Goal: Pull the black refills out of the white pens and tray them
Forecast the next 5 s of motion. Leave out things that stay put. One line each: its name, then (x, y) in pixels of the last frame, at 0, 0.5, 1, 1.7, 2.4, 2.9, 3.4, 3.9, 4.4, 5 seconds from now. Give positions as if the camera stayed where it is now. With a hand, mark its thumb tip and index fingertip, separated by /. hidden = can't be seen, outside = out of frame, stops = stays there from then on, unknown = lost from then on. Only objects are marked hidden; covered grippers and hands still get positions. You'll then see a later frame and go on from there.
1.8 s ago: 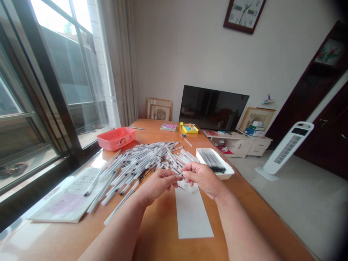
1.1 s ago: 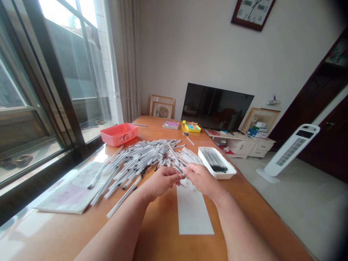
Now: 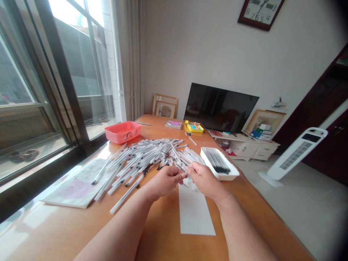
white pen: (185, 173) (185, 173) (186, 173) (186, 171) (188, 170) (187, 170) (195, 165) (201, 160) stops
left hand: (188, 175)/(185, 183) (188, 174)/(185, 181) (189, 174)/(185, 180) (187, 173)/(184, 181) (187, 176)/(181, 183) (187, 175)/(182, 179) (165, 157)/(164, 158) (175, 172)/(178, 170) (177, 174)/(181, 171) (180, 170)/(179, 167)
right hand: (187, 168)/(192, 177) (189, 168)/(194, 177) (189, 166)/(194, 174) (191, 164)/(194, 173) (193, 161)/(196, 171) (189, 161)/(187, 170) (206, 153)/(201, 160) (215, 151)/(208, 157) stops

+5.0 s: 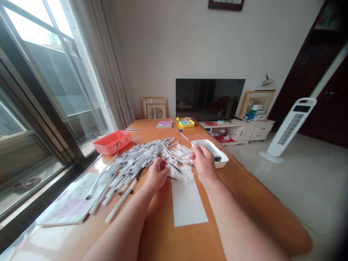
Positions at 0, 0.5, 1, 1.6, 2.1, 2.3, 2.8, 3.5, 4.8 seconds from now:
white pen: (186, 154) (176, 158) (168, 160) (161, 168) (161, 168) (160, 168) (160, 166) (166, 163) (209, 142)
small black pen cap: (163, 165) (161, 162) (157, 161) hidden hidden hidden hidden hidden hidden
left hand: (169, 169)/(168, 166) (161, 162)/(160, 158) (157, 161)/(157, 158) (153, 158)/(153, 158) (154, 159)/(153, 159) (154, 159)/(153, 159) (154, 158)/(153, 158) (161, 162)/(160, 162) (161, 161)/(160, 163)
right hand: (195, 144)/(192, 151) (189, 148)/(186, 153) (176, 157)/(178, 159) (164, 172)/(162, 167) (165, 173)/(161, 169) (165, 173)/(161, 169) (166, 171)/(163, 169) (171, 160)/(169, 159) (215, 145)/(215, 142)

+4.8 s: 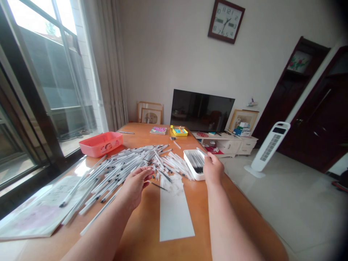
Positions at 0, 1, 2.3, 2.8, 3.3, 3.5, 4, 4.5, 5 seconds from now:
white pen: (202, 153) (197, 159) hidden hidden hidden hidden hidden hidden hidden
white pen: hidden hidden (176, 175) (175, 170) (178, 168) (179, 166) (183, 163) (181, 166) (168, 176)
thin black refill: (159, 186) (159, 186) (159, 186) (159, 186) (159, 185) (159, 185) (155, 172) (156, 173) (148, 177)
left hand: (154, 169)/(152, 170) (152, 168)/(151, 169) (149, 170)/(149, 170) (151, 185)/(154, 187) unknown
right hand: (207, 157)/(207, 153) (201, 164)/(199, 158) (178, 176)/(181, 177) (177, 171)/(179, 174) (179, 167)/(180, 170) (181, 165)/(182, 165) (188, 159)/(191, 160) (185, 162)/(187, 162) (172, 176)/(173, 174)

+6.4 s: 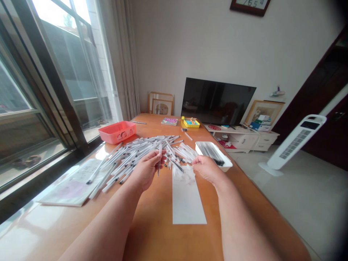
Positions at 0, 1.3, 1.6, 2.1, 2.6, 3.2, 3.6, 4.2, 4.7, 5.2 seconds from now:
white pen: (160, 157) (157, 159) (158, 159) (167, 164) (172, 165) (173, 166) stops
left hand: (163, 154)/(166, 153) (162, 158)/(164, 155) (163, 157)/(165, 156) (170, 159)/(174, 165) (176, 165)/(178, 171) (177, 166)/(178, 171) (177, 166)/(178, 172) (177, 166)/(178, 173) (178, 169)/(175, 176) (177, 168)/(176, 175)
right hand: (195, 168)/(194, 168) (189, 164)/(187, 165) (187, 165)/(187, 167) (184, 159)/(183, 158) (184, 163)/(182, 159) (183, 163)/(181, 161) (182, 164)/(181, 161) (181, 164)/(180, 163) (179, 165)/(181, 168) (180, 160)/(183, 170)

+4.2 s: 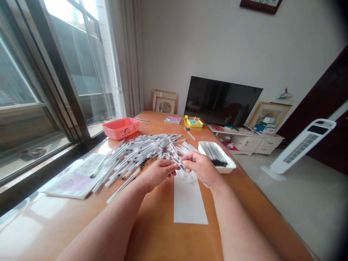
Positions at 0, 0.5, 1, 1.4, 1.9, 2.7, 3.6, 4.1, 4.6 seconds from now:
right hand: (184, 163)/(183, 161) (182, 163)/(184, 166) (183, 159)/(186, 168) (182, 158)/(188, 169) (183, 159)/(188, 169) (184, 157)/(188, 166) (186, 155)/(189, 164) (187, 154)/(190, 164) (187, 154)/(187, 163)

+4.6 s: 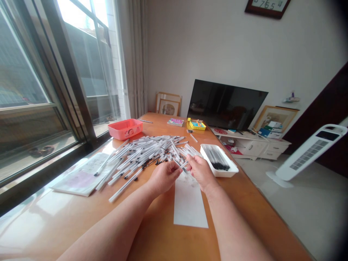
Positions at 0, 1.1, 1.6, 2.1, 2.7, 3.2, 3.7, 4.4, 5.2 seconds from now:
white pen: (184, 165) (195, 156) (197, 156) (194, 158) (186, 159) (171, 162) (170, 163) (171, 160) (221, 151)
left hand: (183, 171)/(177, 176) (174, 169)/(180, 162) (175, 171)/(177, 169) (178, 163)/(176, 165) (177, 160)/(175, 162) (169, 153)/(168, 157) (168, 153)/(167, 157) (162, 150)/(162, 154) (162, 152)/(158, 152)
right hand: (188, 156)/(188, 165) (210, 148)/(204, 155) (211, 148)/(205, 154) (209, 148)/(203, 155) (200, 152)/(199, 158) (178, 166)/(177, 168) (176, 167)/(175, 169) (183, 161)/(183, 168) (227, 156)/(227, 158)

